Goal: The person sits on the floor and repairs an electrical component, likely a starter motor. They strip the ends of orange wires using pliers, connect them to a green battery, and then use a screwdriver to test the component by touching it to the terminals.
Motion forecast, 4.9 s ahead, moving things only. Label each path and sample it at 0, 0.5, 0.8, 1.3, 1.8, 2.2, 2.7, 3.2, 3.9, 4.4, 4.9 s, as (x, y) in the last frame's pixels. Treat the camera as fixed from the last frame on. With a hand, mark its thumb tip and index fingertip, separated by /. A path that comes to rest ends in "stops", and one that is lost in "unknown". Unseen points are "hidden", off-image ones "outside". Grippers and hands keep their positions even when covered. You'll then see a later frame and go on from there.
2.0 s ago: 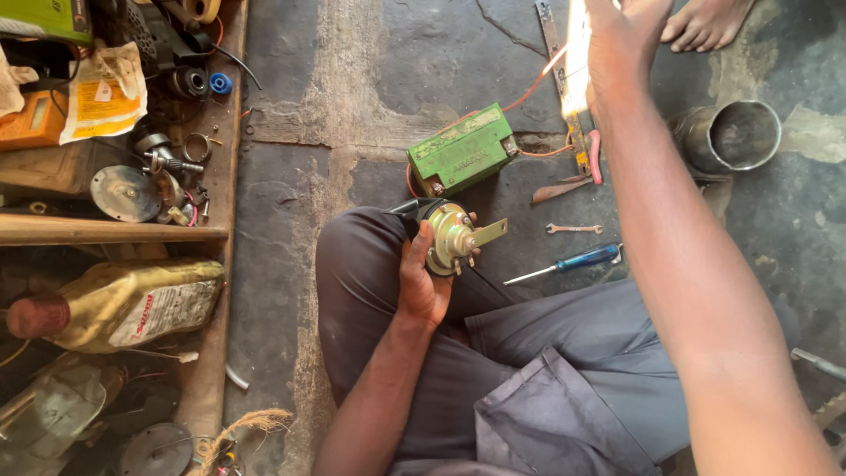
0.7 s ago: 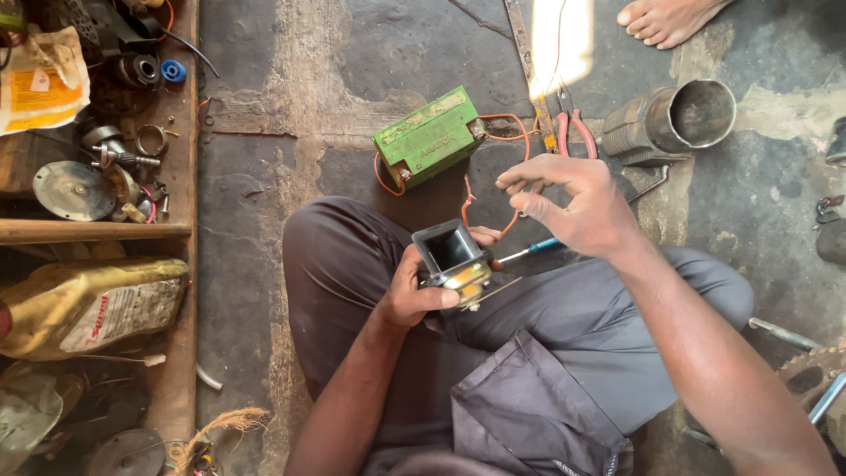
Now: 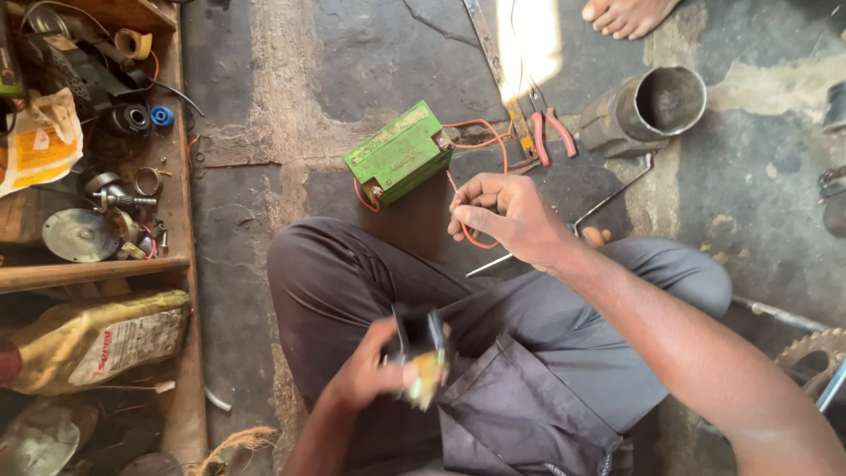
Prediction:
brass and black electric horn: (419, 357) (414, 421) stops
pink-handled needle-nose pliers: (546, 126) (546, 126) (546, 126) (546, 126) (548, 126) (545, 134) (546, 118) (548, 70) (458, 187) (438, 201) (434, 202)
orange battery wire: (484, 243) (482, 241) (472, 232) (481, 204) (482, 216) (474, 213) (474, 202) (465, 198) (434, 217) (449, 176) (440, 176)
left hand: (416, 373)/(436, 324) (427, 402)/(400, 371) (417, 302)/(406, 263) (423, 198)/(443, 195) (455, 217)/(469, 196) (447, 216)/(457, 206) (422, 195)/(433, 188) (418, 198)/(430, 175) (411, 195)/(420, 189) (429, 208)/(396, 232) (421, 203)/(389, 236)
right hand: (461, 213)/(458, 211) (459, 214)/(455, 212) (455, 215)/(455, 209) (517, 120)/(518, 105) (543, 114)/(564, 108) (538, 126)/(559, 123) (548, 104)/(548, 126) (565, 141)/(557, 105) (487, 210)/(447, 188) (462, 231)/(450, 233) (451, 241)/(426, 228)

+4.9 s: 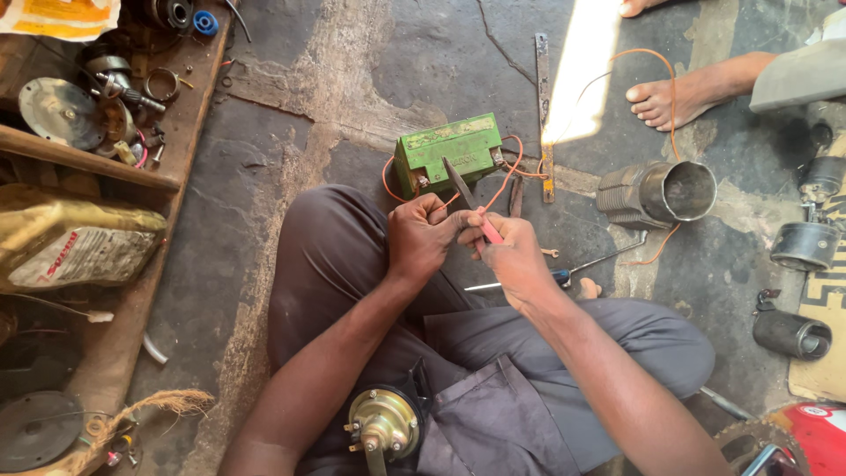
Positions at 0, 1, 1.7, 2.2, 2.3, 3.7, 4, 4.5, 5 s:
pink-handled needle-nose pliers: (478, 214) (486, 216) (517, 203) (583, 191) (578, 190) (589, 215) stops
orange battery wire: (500, 192) (503, 191) (484, 218) (513, 217) (517, 216) (501, 237) stops
left hand: (474, 210)/(429, 232) (488, 221)/(445, 229) (475, 205)/(431, 217) (464, 203)/(483, 196) (471, 205)/(492, 189) (484, 213)/(484, 211) (478, 207)/(479, 201) (475, 204)/(474, 204) (479, 209)/(475, 194)
right hand: (483, 256)/(463, 236) (502, 248)/(483, 234) (513, 227)/(500, 203) (583, 193)/(588, 208) (578, 197)/(585, 208) (499, 207)/(497, 204) (499, 203)/(497, 203) stops

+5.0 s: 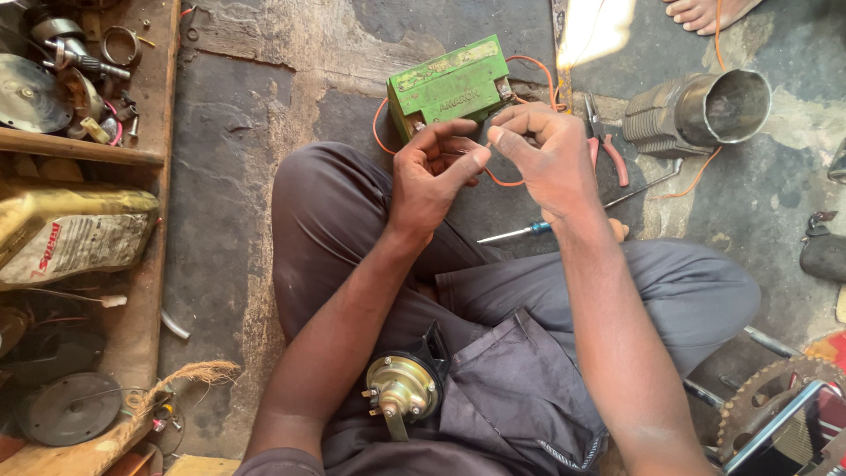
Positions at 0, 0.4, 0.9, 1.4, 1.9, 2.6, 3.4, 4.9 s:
orange battery wire: (505, 182) (509, 184) (520, 175) (508, 186) (501, 188) (490, 170) (493, 181) (495, 140)
left hand: (475, 153)/(470, 135) (497, 169)/(483, 162) (478, 154)/(483, 150) (483, 160)/(488, 150) (476, 151)/(476, 139) (443, 134)/(440, 129) (455, 141)/(451, 133) (451, 134)/(414, 97)
right hand: (496, 138)/(496, 139) (497, 135)/(498, 137) (514, 129)/(509, 129) (498, 141)/(501, 141) (491, 148)/(493, 141) (507, 155)/(515, 142) (485, 149)/(482, 156) (501, 131)/(501, 130)

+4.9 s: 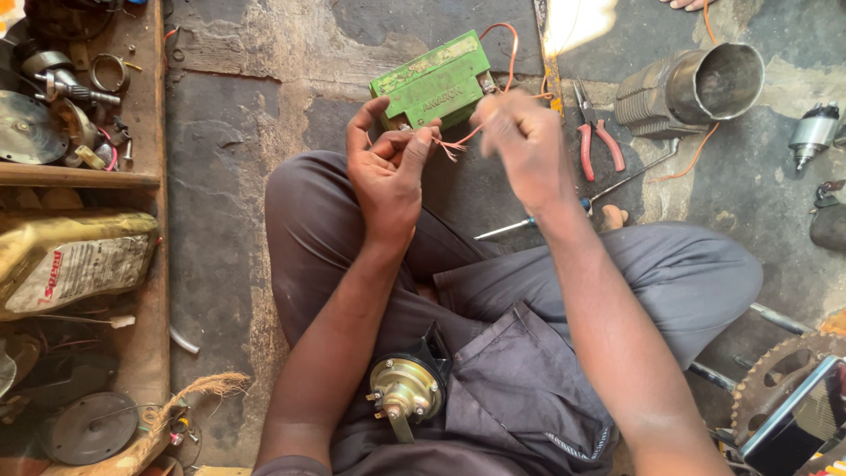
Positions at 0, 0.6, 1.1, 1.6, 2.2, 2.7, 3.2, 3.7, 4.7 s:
orange battery wire: (469, 135) (503, 89) (486, 112) (495, 104) (458, 138) (490, 96) (468, 134) (485, 110) (515, 158)
left hand: (424, 133)/(386, 98) (415, 130)/(378, 98) (418, 133)/(378, 97) (407, 130)/(373, 103) (409, 130)/(373, 101) (422, 132)/(382, 96) (416, 125)/(379, 90) (419, 129)/(387, 91) (441, 144)/(426, 121)
right hand: (473, 125)/(474, 124) (433, 144)/(442, 140) (457, 126)/(463, 166) (435, 144)/(440, 139) (435, 153)/(453, 120) (451, 130)/(460, 138) (442, 149)/(460, 119) (456, 136)/(462, 157) (507, 171)/(512, 145)

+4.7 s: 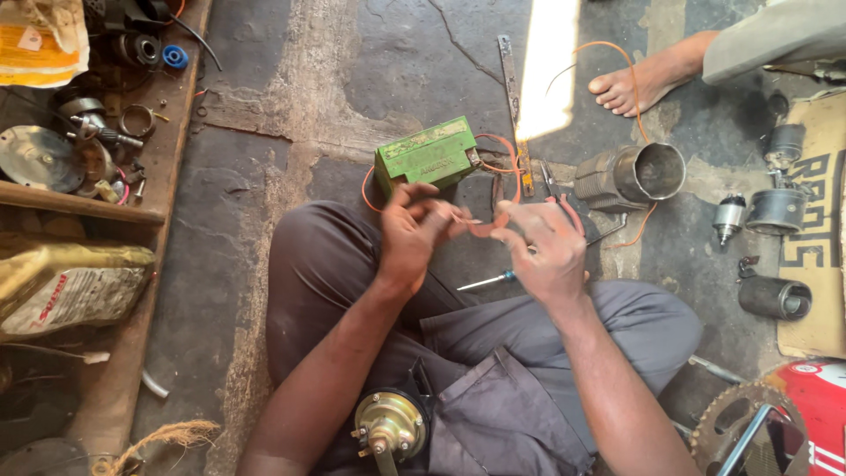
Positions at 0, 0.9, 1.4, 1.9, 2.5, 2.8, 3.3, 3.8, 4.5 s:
orange battery wire: (505, 219) (418, 251) (530, 249) (558, 249) (529, 240) (525, 217) (539, 227) (534, 216) (533, 212)
left hand: (443, 205)/(431, 187) (576, 321)/(568, 292) (672, 434)/(657, 412) (475, 219)/(458, 206) (489, 238)/(475, 226) (490, 243)/(476, 221) (492, 239)/(474, 222) (490, 237)/(475, 212) (488, 236)/(471, 212)
right hand: (500, 229)/(505, 208) (492, 270)/(477, 208) (503, 245)/(497, 263) (630, 265)/(647, 262) (548, 254)/(551, 233) (521, 262)/(504, 251) (525, 248)/(531, 276) (519, 253)/(519, 253) (523, 248)/(517, 245)

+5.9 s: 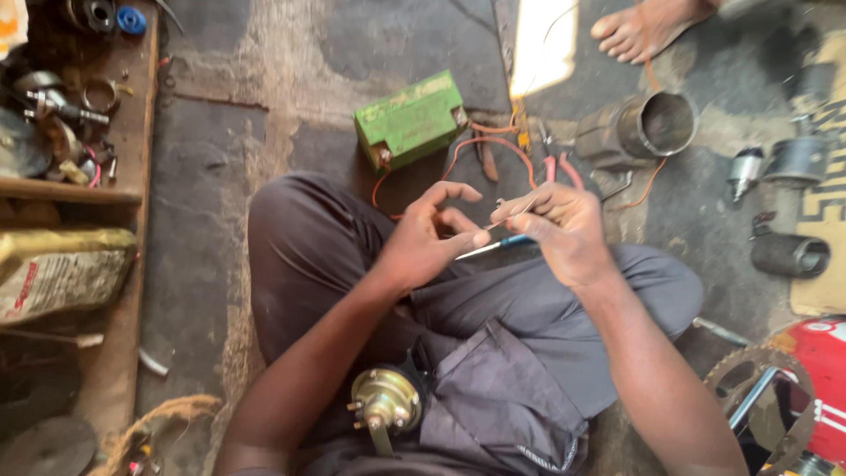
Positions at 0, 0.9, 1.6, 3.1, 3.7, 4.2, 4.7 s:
brass and black electric horn: hidden (395, 412) (425, 169) (419, 183) (422, 184) (427, 188) (431, 194)
orange battery wire: (509, 145) (465, 159) (528, 155) (466, 215) (491, 193) (470, 227) (471, 230)
left hand: (486, 242)/(480, 200) (393, 471)/(398, 367) (450, 191)/(408, 138) (435, 194)/(419, 159) (438, 195)/(419, 161) (444, 195)/(424, 161) (443, 193)/(455, 187)
right hand: (519, 220)/(513, 211) (513, 222)/(515, 200) (546, 213)/(555, 170) (470, 222)/(472, 205) (468, 226)/(463, 210) (471, 219)/(472, 211) (472, 219)/(466, 209)

